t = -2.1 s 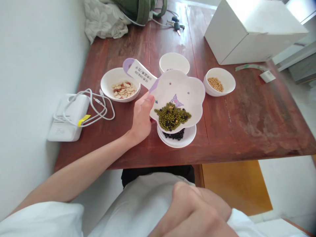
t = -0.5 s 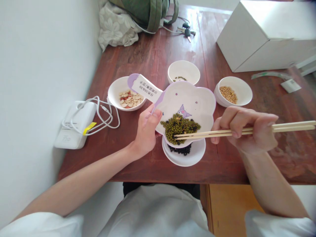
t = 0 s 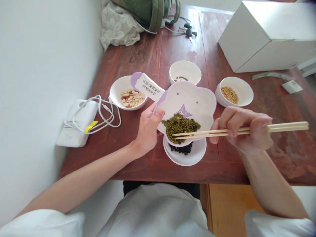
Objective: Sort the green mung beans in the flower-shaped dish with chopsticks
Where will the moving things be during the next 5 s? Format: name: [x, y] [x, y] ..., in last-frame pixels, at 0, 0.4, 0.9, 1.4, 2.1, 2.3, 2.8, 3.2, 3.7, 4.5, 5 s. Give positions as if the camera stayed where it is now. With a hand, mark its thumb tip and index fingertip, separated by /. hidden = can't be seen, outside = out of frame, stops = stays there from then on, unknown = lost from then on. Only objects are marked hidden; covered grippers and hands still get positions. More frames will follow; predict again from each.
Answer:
right hand: [266, 122]/[231, 139] [267, 119]/[230, 137] [261, 116]/[228, 138] [260, 116]/[229, 137] [262, 114]/[230, 136] [266, 112]/[231, 134] [283, 115]/[234, 133] [302, 109]/[242, 133] [294, 117]/[235, 132] [285, 116]/[231, 131] [275, 113]/[230, 133]

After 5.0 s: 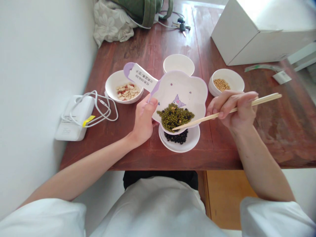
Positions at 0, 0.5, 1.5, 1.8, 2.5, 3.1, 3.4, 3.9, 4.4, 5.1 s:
pair of wooden chopsticks: [228, 113] [227, 113] [226, 114] [226, 113] [228, 112] [227, 112] [229, 112] [233, 106] [230, 107] [227, 110]
left hand: [157, 96]/[158, 110] [158, 95]/[159, 109] [159, 96]/[162, 107] [158, 95]/[161, 107] [158, 96]/[161, 106] [157, 95]/[160, 107] [157, 95]/[161, 108] [156, 96]/[162, 106] [159, 96]/[160, 108] [159, 96]/[163, 106]
right hand: [256, 94]/[219, 119] [259, 95]/[220, 119] [262, 96]/[218, 119] [273, 100]/[219, 119] [279, 97]/[220, 118] [280, 102]/[220, 118] [283, 95]/[223, 117] [281, 79]/[231, 110] [274, 86]/[222, 112] [265, 93]/[219, 114]

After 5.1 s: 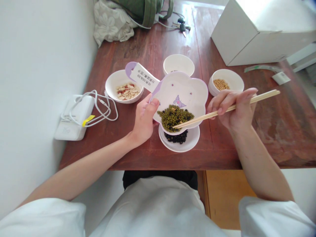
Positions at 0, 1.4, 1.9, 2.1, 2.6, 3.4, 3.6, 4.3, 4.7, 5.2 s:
left hand: [159, 96]/[163, 106] [159, 95]/[162, 106] [158, 94]/[161, 106] [158, 94]/[162, 104] [159, 94]/[163, 105] [161, 97]/[162, 109] [161, 97]/[160, 110] [161, 97]/[160, 110] [161, 97]/[159, 111] [160, 97]/[159, 112]
right hand: [265, 94]/[219, 115] [274, 103]/[218, 117] [268, 97]/[218, 116] [275, 102]/[220, 117] [263, 84]/[227, 114] [259, 88]/[222, 115] [256, 87]/[219, 114] [248, 93]/[215, 116] [252, 90]/[218, 115] [250, 94]/[218, 118]

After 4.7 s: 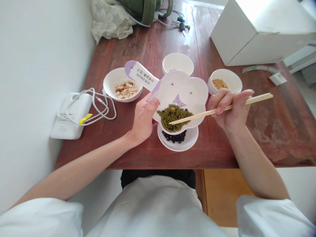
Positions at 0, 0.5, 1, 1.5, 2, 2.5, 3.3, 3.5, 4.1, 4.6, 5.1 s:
left hand: [160, 96]/[158, 111] [159, 95]/[158, 112] [158, 95]/[159, 110] [159, 96]/[158, 111] [158, 96]/[157, 111] [156, 96]/[163, 104] [158, 95]/[161, 107] [158, 96]/[162, 106] [157, 95]/[161, 108] [158, 96]/[158, 111] [158, 96]/[157, 111]
right hand: [250, 90]/[216, 114] [247, 93]/[216, 118] [246, 95]/[214, 119] [250, 95]/[217, 119] [254, 89]/[218, 118] [270, 93]/[219, 116] [251, 92]/[215, 117] [258, 92]/[217, 117] [265, 96]/[217, 117] [264, 93]/[219, 117] [273, 97]/[220, 117]

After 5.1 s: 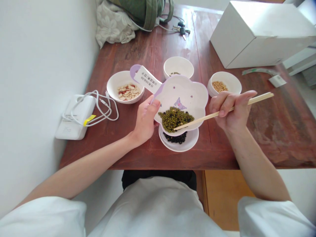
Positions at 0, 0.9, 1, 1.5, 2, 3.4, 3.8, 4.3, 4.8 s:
left hand: [160, 98]/[159, 112] [160, 98]/[159, 112] [160, 98]/[158, 113] [160, 98]/[158, 113] [161, 98]/[160, 112] [161, 98]/[160, 111] [161, 98]/[164, 108] [160, 100]/[167, 106] [158, 99]/[168, 105]
right hand: [271, 99]/[220, 118] [269, 101]/[220, 119] [269, 103]/[220, 119] [271, 101]/[221, 119] [261, 94]/[221, 119] [268, 100]/[217, 119] [265, 99]/[217, 119] [263, 101]/[217, 120] [258, 96]/[218, 120]

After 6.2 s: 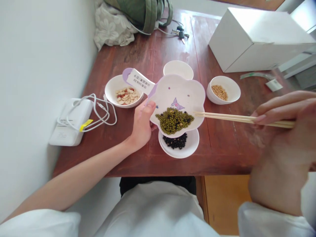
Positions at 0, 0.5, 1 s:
pair of wooden chopsticks: hidden [260, 126] [261, 79]

